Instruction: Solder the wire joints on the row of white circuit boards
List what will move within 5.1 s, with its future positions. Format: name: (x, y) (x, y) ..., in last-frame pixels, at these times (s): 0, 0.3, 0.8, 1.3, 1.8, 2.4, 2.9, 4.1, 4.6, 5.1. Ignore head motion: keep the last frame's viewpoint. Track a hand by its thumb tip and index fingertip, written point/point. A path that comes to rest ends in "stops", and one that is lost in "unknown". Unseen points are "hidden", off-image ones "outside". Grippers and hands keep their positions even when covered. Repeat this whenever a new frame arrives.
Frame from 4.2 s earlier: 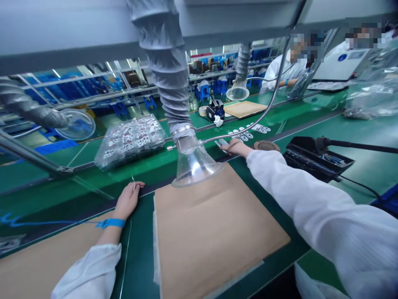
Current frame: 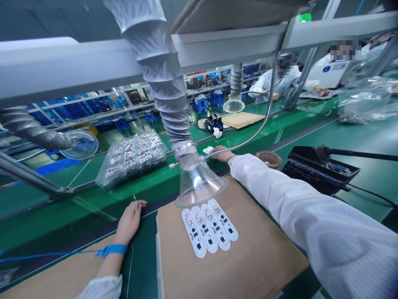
white oval circuit board: (194, 233) (194, 233) (194, 233) (194, 233) (182, 235) (181, 248) (180, 249) (175, 250) stops
white oval circuit board: (205, 230) (205, 230) (205, 230) (205, 230) (193, 235) (194, 249) stops
white oval circuit board: (215, 227) (215, 227) (215, 227) (215, 227) (203, 235) (205, 246) stops
white oval circuit board: (223, 220) (223, 220) (223, 220) (223, 220) (223, 220) (223, 220) (214, 235) stops
white oval circuit board: hidden hidden (232, 189) (229, 214) (229, 214) (225, 236) stops
white oval circuit board: hidden hidden (236, 186) (234, 198) (226, 213) (231, 225) (232, 226) (235, 229) stops
white oval circuit board: hidden hidden (239, 184) (238, 199) (238, 205) (238, 217) (241, 221) (245, 225) stops
black soldering iron: (342, 153) (342, 153) (342, 153) (342, 153) (342, 153) (342, 153) (342, 153) (342, 153) (342, 153) (349, 198)
thin silver solder wire: (136, 203) (136, 203) (134, 203) hidden hidden hidden hidden (256, 269) (209, 242) (201, 240)
left hand: (142, 202)/(146, 204) (142, 202)/(145, 203) (139, 204)/(143, 204) (159, 222)/(166, 213) (189, 261)/(200, 234) (199, 289)/(212, 259) (195, 283)/(209, 256) (242, 278)/outside (208, 244)/(206, 251) (201, 241)/(197, 244)
right hand: (212, 156)/(215, 153) (210, 156)/(213, 152) (231, 195)/(238, 193) (237, 209)/(243, 206) (233, 204)/(235, 201) (234, 263)/(220, 235) (231, 257)/(221, 233) (285, 253)/(284, 263) unknown

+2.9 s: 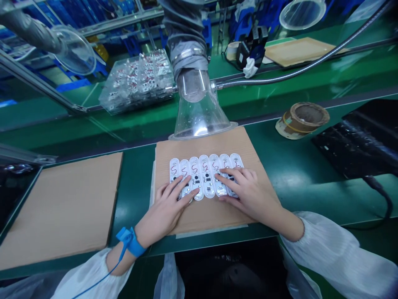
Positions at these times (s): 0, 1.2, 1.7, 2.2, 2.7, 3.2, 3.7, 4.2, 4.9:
black soldering iron: outside outside outside outside (295, 192) (290, 197) (289, 197) (289, 196) (285, 195)
thin silver solder wire: hidden (236, 209) (200, 179) (194, 176) (200, 176) (201, 176) stops
left hand: (182, 201)/(198, 189) (220, 211)/(213, 223) (198, 180)/(196, 185) (193, 177)/(189, 178) (195, 178)/(191, 179) (195, 179)/(192, 180) (198, 179)/(195, 181) (195, 178)/(192, 179) (199, 180)/(195, 183)
right hand: (218, 195)/(215, 176) (273, 208)/(266, 214) unknown

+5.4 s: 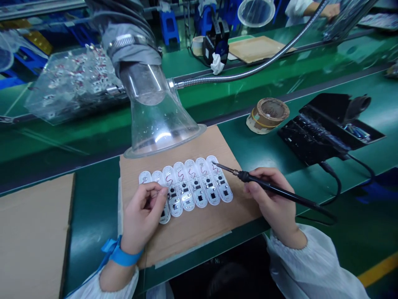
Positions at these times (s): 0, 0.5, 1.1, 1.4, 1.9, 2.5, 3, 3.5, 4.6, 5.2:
black soldering iron: (260, 182) (252, 188) (251, 188) (254, 188) (247, 191) (248, 189) (237, 189) (237, 189) (234, 189) (226, 190)
thin silver solder wire: (169, 187) (173, 186) (175, 187) (170, 188) (172, 187) (160, 184) (167, 185) (169, 186) (161, 186) (151, 184)
left hand: (165, 191)/(162, 192) (167, 191)/(165, 193) (169, 192)/(168, 193) (164, 190)/(163, 192) (166, 190)/(165, 192) (154, 187)/(153, 190) (159, 188)/(160, 191) (163, 190)/(163, 193) (154, 189)/(156, 192) (144, 185)/(143, 186)
right hand: (248, 181)/(251, 178) (241, 183)/(242, 183) (239, 183)/(241, 185) (246, 182)/(246, 183) (235, 187)/(236, 186) (241, 183)/(240, 184) (226, 183)/(227, 184) (228, 182)/(228, 184) (224, 185)/(224, 184) (217, 184)/(217, 183)

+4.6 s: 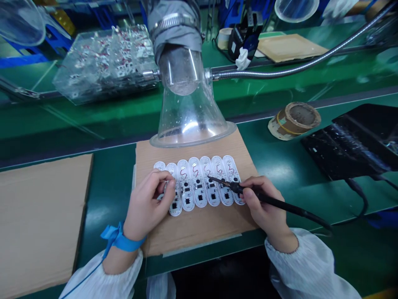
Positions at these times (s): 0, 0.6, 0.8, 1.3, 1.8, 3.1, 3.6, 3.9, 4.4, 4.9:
black soldering iron: (254, 194) (246, 193) (244, 193) (240, 193) (242, 193) (237, 198) (226, 198) stops
thin silver solder wire: (177, 179) (166, 175) (170, 175) (171, 176) (173, 177) (166, 174) (166, 175) stops
left hand: (169, 181)/(171, 185) (159, 175)/(159, 176) (163, 176)/(161, 178) (165, 176)/(164, 178) (167, 177)/(166, 178) (160, 173)/(158, 174) (161, 174)/(160, 177) (165, 175)/(163, 178) (161, 174)/(159, 178) (165, 176)/(163, 181)
right hand: (241, 187)/(241, 186) (233, 186)/(233, 184) (233, 187)/(233, 186) (229, 186)/(229, 186) (232, 186)/(232, 186) (225, 190)/(226, 188) (214, 190)/(216, 190) (213, 191)/(214, 190) (213, 191)/(214, 190) (209, 193)/(210, 191)

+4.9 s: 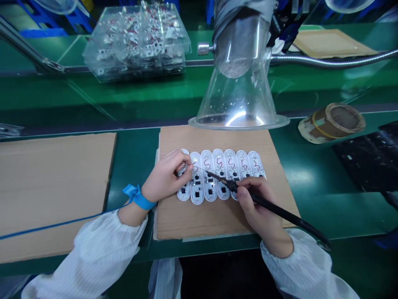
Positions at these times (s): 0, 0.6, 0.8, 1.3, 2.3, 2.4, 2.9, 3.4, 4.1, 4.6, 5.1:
black soldering iron: (252, 195) (255, 195) (246, 195) (244, 195) (245, 199) (242, 198) (238, 197) (238, 196) (226, 192) (224, 193) (223, 191)
thin silver solder wire: (195, 166) (175, 156) (174, 151) (179, 166) (178, 166) (178, 166) (178, 168) (177, 167) (171, 164) stops
left hand: (191, 165)/(190, 170) (170, 157)/(171, 157) (170, 148)/(168, 151) (176, 166)/(172, 166) (174, 165)/(170, 166) (172, 165)/(169, 165) (175, 167)/(172, 168) (174, 166)/(170, 167) (168, 162)/(164, 164) stops
right hand: (235, 187)/(236, 186) (244, 185)/(241, 185) (236, 186)/(234, 184) (233, 186)/(232, 185) (233, 190)/(233, 188) (230, 189)/(229, 187) (225, 189)/(225, 187) (226, 188)/(226, 187) (213, 184)/(214, 181) (212, 185)/(213, 183) (210, 186)/(211, 181)

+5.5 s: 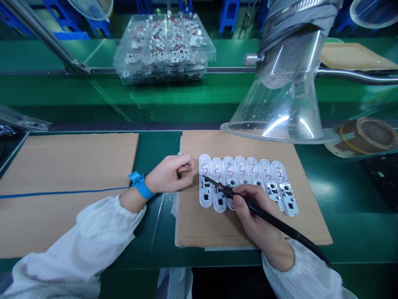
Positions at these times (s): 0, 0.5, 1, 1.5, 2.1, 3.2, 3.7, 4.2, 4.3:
black soldering iron: (249, 204) (295, 231) (304, 245) (380, 264) (380, 268) (393, 276) (389, 274) (377, 271) (374, 270)
thin silver solder wire: (197, 171) (215, 184) (259, 228) (253, 213) stops
left hand: (191, 172)/(190, 174) (208, 181)/(210, 185) (246, 225)/(242, 227) (248, 213)/(241, 214) (245, 213)/(239, 214) stops
right hand: (233, 194)/(234, 191) (274, 221)/(259, 210) (285, 228)/(283, 235) (340, 242)/(373, 240) (366, 253)/(359, 253) (371, 255)/(357, 252) (363, 251)/(354, 250) (351, 248)/(346, 249) (349, 249)/(343, 248)

